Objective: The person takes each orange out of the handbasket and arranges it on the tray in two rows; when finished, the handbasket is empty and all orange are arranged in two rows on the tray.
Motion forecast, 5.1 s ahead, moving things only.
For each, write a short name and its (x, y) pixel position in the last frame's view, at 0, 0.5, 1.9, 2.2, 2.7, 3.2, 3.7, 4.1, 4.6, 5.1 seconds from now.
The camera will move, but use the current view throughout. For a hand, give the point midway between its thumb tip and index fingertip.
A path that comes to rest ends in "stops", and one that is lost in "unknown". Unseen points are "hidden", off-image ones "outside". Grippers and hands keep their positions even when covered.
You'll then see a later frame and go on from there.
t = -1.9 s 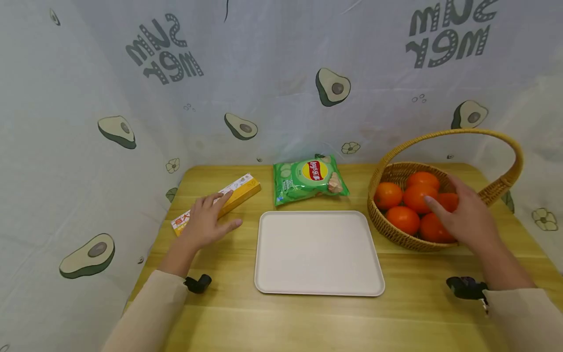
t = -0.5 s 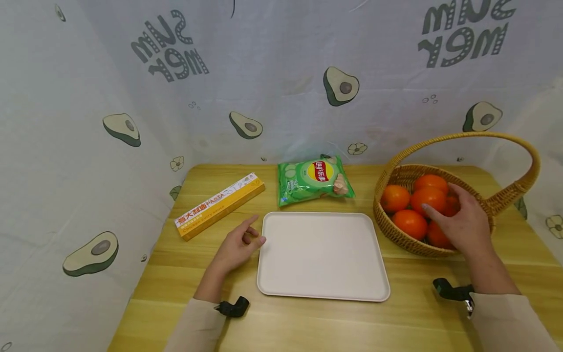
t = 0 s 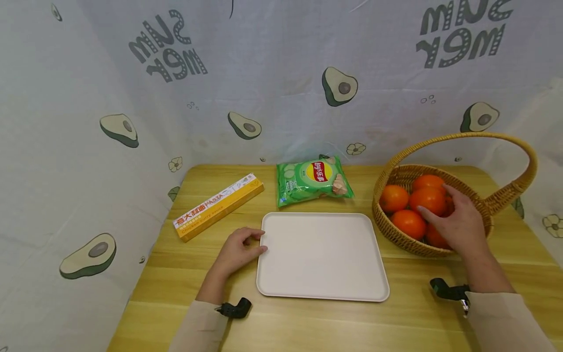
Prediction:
orange: (428, 201) (427, 202) (433, 198) (438, 199) (430, 207) (406, 212) (379, 210) (356, 209) (332, 208) (309, 208)
right hand: (447, 196) (446, 198) (451, 196) (456, 195) (447, 204) (419, 210) (390, 211) (367, 210) (342, 209) (320, 210)

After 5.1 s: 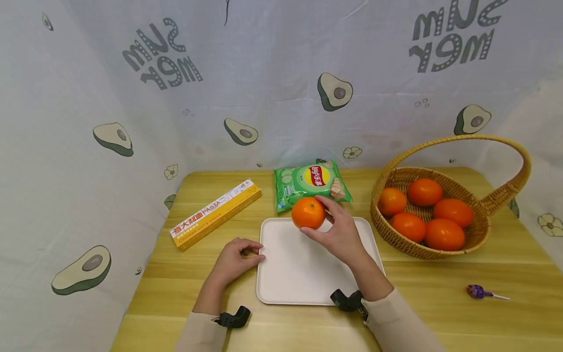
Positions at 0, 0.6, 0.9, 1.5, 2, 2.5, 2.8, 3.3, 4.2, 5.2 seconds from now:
orange: (308, 213) (287, 213) (283, 216) (278, 219) (274, 224) stops
right hand: (319, 214) (297, 213) (292, 216) (288, 219) (283, 224) (282, 226) (283, 226) (282, 225) (313, 207) (376, 209)

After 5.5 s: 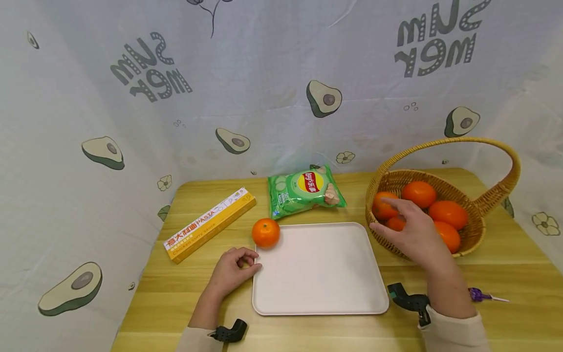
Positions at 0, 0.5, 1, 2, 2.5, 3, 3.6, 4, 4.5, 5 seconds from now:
orange: (398, 227) (398, 227) (398, 227) (404, 231) (404, 231) (404, 227) (403, 219) (396, 214) (380, 214) (361, 216)
right hand: (388, 213) (411, 211) (411, 222) (407, 226) (408, 228) (409, 224) (413, 216) (410, 213) (393, 213) (376, 215)

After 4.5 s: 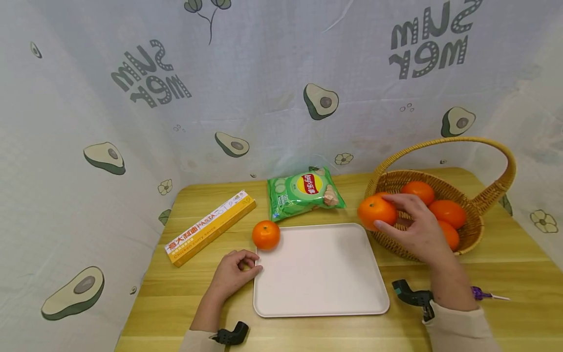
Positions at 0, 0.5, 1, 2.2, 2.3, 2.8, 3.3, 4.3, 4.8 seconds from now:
orange: (377, 213) (359, 216) (339, 219) (316, 231) (316, 231) (313, 233) stops
right hand: (391, 212) (374, 215) (352, 218) (329, 230) (329, 230) (328, 230) (326, 231) (335, 225) (363, 213)

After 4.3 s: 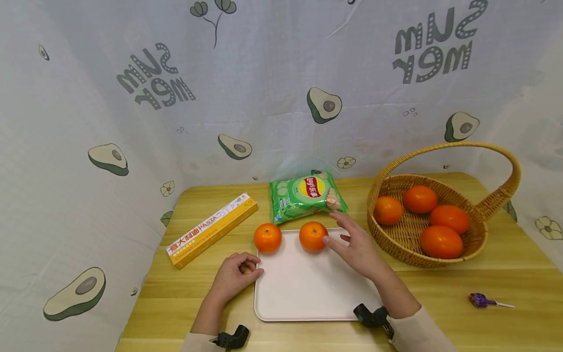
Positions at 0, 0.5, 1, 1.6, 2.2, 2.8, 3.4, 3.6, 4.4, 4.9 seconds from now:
right hand: (337, 228) (366, 217) (398, 213) (402, 211) (394, 210) (394, 211) (395, 212) (395, 211) (397, 208) (402, 208)

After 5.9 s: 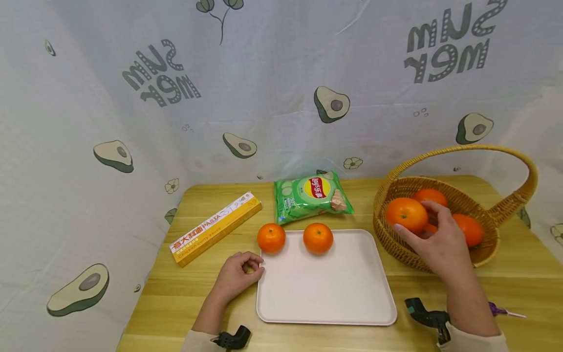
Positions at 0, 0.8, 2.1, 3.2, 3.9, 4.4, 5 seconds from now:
orange: (406, 216) (381, 226) (353, 242) (357, 238) stops
right hand: (422, 215) (392, 225) (363, 237) (370, 236) (373, 237) stops

